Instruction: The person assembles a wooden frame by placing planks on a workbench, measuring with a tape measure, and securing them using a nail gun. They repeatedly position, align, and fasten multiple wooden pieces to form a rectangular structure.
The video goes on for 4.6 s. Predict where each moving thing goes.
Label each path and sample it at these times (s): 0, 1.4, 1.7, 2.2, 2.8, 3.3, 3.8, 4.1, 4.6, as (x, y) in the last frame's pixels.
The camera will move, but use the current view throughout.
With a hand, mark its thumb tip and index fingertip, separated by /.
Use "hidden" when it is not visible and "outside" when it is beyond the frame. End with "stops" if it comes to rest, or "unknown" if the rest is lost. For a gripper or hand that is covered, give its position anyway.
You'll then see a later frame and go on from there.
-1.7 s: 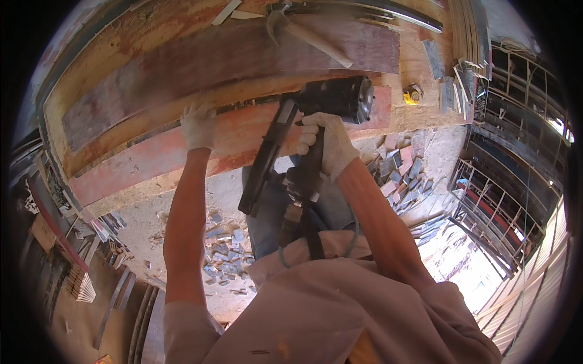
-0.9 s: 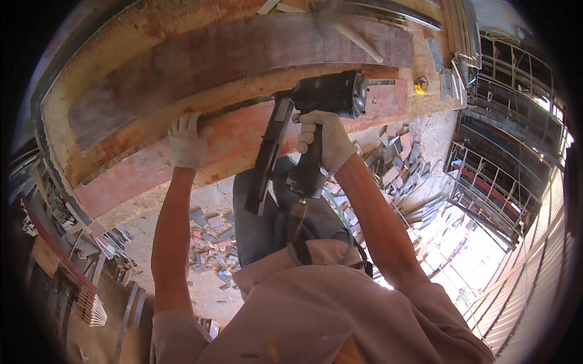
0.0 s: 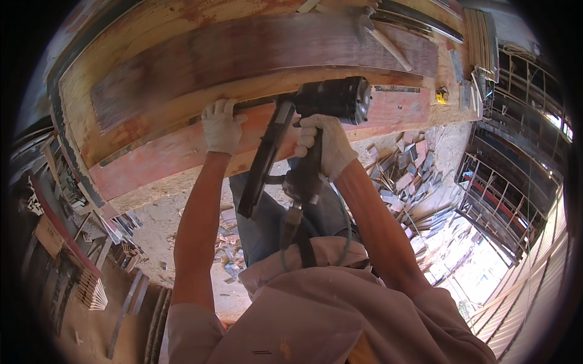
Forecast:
black pneumatic nail gun: (308, 123) (233, 137) (217, 146) (161, 166) (133, 176) (116, 185) (124, 190) (244, 198) (437, 155)
long red wooden plank assembly: (255, 127) (255, 127) (255, 127) (255, 127) (255, 127) (255, 127) (255, 127) (255, 127) (302, 119)
left hand: (244, 116)/(235, 99) (167, 136)/(163, 123) (168, 135)/(165, 123) (126, 155)/(124, 145) (127, 156)/(123, 145) (119, 162)/(116, 149) (118, 160)/(117, 150) (114, 159)/(114, 151) (249, 123)/(245, 98)
right hand: (303, 119)/(302, 121) (236, 133)/(233, 135) (220, 138)/(218, 140) (170, 158)/(167, 162) (141, 172)/(142, 175) (124, 181)/(123, 182) (133, 183)/(135, 187) (255, 185)/(251, 197) (429, 151)/(426, 154)

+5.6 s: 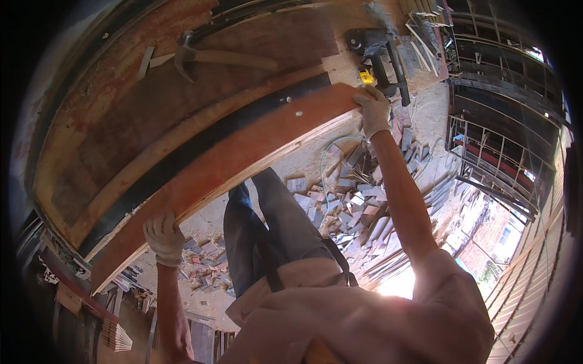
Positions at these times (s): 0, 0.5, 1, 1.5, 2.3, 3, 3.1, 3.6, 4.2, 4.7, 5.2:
long red wooden plank assembly: (214, 168) (206, 147) (186, 144) stops
claw hammer with wooden handle: (219, 57) (219, 57) (219, 57) (211, 53) (308, 158) (298, 154) (301, 146) (297, 151) (267, 164) (262, 159) (258, 164)
left hand: (169, 221)/(169, 211) (184, 205)/(173, 186) (232, 200)/(209, 179) (242, 192)/(224, 168) (241, 161)/(224, 135) (244, 167)/(232, 140) (248, 180)/(237, 153) (226, 192)/(209, 171) (214, 196)/(195, 180) (208, 202)/(190, 185) (193, 214)/(176, 197)
right hand: (351, 91)/(361, 86) (333, 108)/(338, 90) (283, 160)/(271, 137) (220, 60)/(231, 38) (300, 166)/(298, 156) (293, 161)/(299, 160) (294, 156)/(303, 157) (287, 164)/(292, 164) (245, 186)/(257, 181) (250, 180)/(262, 179) (242, 185)/(254, 185)

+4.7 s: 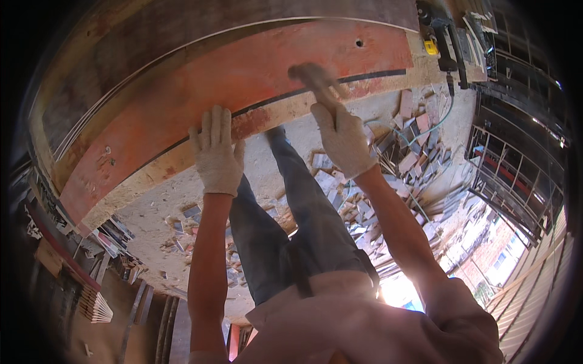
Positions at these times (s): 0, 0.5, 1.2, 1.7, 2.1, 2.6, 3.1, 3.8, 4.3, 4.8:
long red wooden plank assembly: (219, 82) (219, 82) (219, 82) (219, 82) (219, 82) (219, 82) (219, 82) (207, 98) (220, 88) (172, 150)
claw hammer with wooden handle: (325, 98) (310, 108) (254, 132) (191, 156) (202, 154) (164, 174) (156, 181) outside stops
left hand: (243, 139)/(227, 110) (219, 152)/(203, 123) (170, 172)/(149, 151) (149, 185)/(126, 169) (132, 197)/(113, 181) (109, 211)/(92, 199) (97, 210)/(88, 212) (111, 169)/(118, 161) (109, 160)/(117, 154) (102, 215)/(105, 210)
right hand: (316, 112)/(325, 118) (299, 120)/(309, 127) (239, 142)/(252, 141) (184, 172)/(200, 168) (190, 169)/(209, 166) (158, 184)/(174, 191) (154, 187)/(168, 199) (271, 63)/(301, 64) (292, 72)/(289, 76) (311, 111)/(312, 98)

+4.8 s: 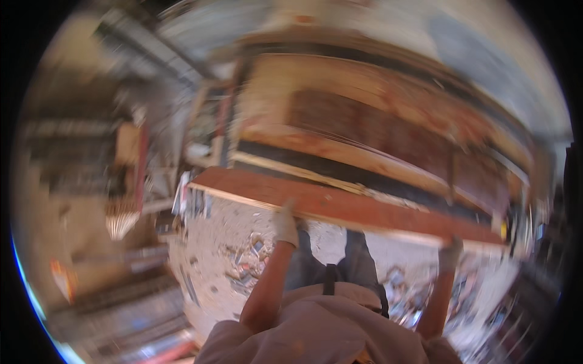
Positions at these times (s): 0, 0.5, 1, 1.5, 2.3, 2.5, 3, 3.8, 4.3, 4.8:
long red wooden plank assembly: (351, 207) (282, 202) (164, 151) (129, 58) (150, 70) stops
long thin wooden strip: (419, 79) (419, 79) (419, 79) (419, 79) (419, 79) (419, 79) (419, 79) (419, 79) (419, 79) (459, 113)
left hand: (286, 203)/(284, 201) (222, 204)/(228, 201) (162, 153)/(165, 152) (163, 98)/(161, 98) (172, 87)/(179, 87) (195, 124)/(197, 128) (320, 184)/(310, 189) (463, 185)/(462, 194) (475, 175)/(467, 161) (476, 180)/(472, 165)
right hand: (444, 238)/(447, 231) (355, 222)/(358, 205) (134, 137)/(154, 105) (135, 69)/(140, 62) (230, 249)/(234, 253) (222, 276)/(223, 278) (256, 297)/(254, 293) (407, 319)/(405, 319) (520, 185)/(521, 181) (520, 152)/(520, 146)

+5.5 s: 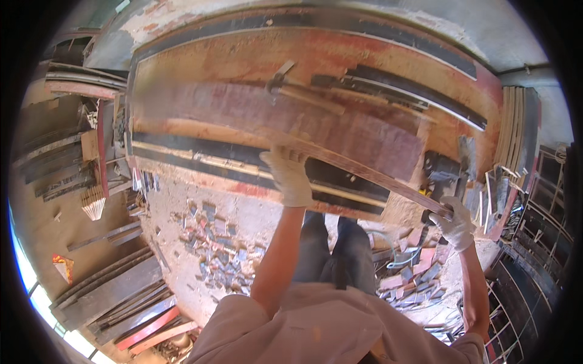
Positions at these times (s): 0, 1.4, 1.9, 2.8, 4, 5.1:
yellow tape measure: (422, 197) (422, 197) (422, 197) (412, 215) (402, 243) (411, 216)
long thin wooden strip: (305, 147) (279, 156) (285, 156) (286, 159) (289, 174) (281, 171)
left hand: (265, 152)/(284, 134) (221, 149)/(224, 136) (216, 146)/(220, 138) (315, 171)/(321, 161) (353, 218)/(347, 215) (327, 188)/(333, 178)
right hand: (432, 217)/(443, 200) (354, 176)/(359, 163) (359, 181)/(360, 169) (418, 221)/(419, 206) (394, 242)/(394, 240) (408, 215)/(413, 215)

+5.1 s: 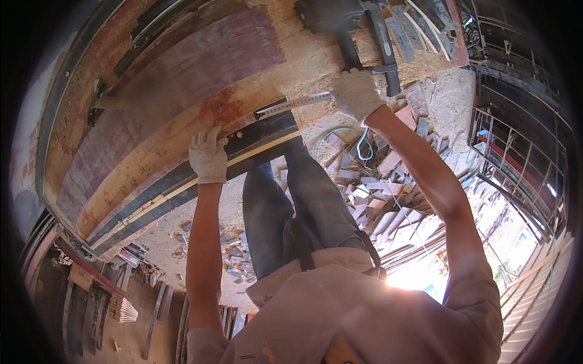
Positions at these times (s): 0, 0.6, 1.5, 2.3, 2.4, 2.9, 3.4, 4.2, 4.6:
black pneumatic nail gun: (351, 32) (351, 32) (354, 117) (274, 151) (276, 152) (254, 163) (220, 177) (177, 206) (166, 208)
yellow tape measure: (343, 93) (333, 89) (316, 84) stops
left hand: (223, 140)/(219, 126) (226, 138)/(223, 126) (230, 138)/(226, 125) (230, 141)/(225, 127) (205, 154)/(199, 140) (181, 166)/(177, 156) (183, 164)/(180, 154) (155, 182)/(150, 174) (138, 197)/(132, 190)
right hand: (335, 94)/(341, 91) (300, 79)/(318, 60) (364, 101)/(387, 120) (282, 135)/(278, 137) (282, 133)/(275, 135) (256, 146)/(250, 148) (222, 157)/(217, 160) (177, 189)/(174, 190) (168, 191)/(169, 194)

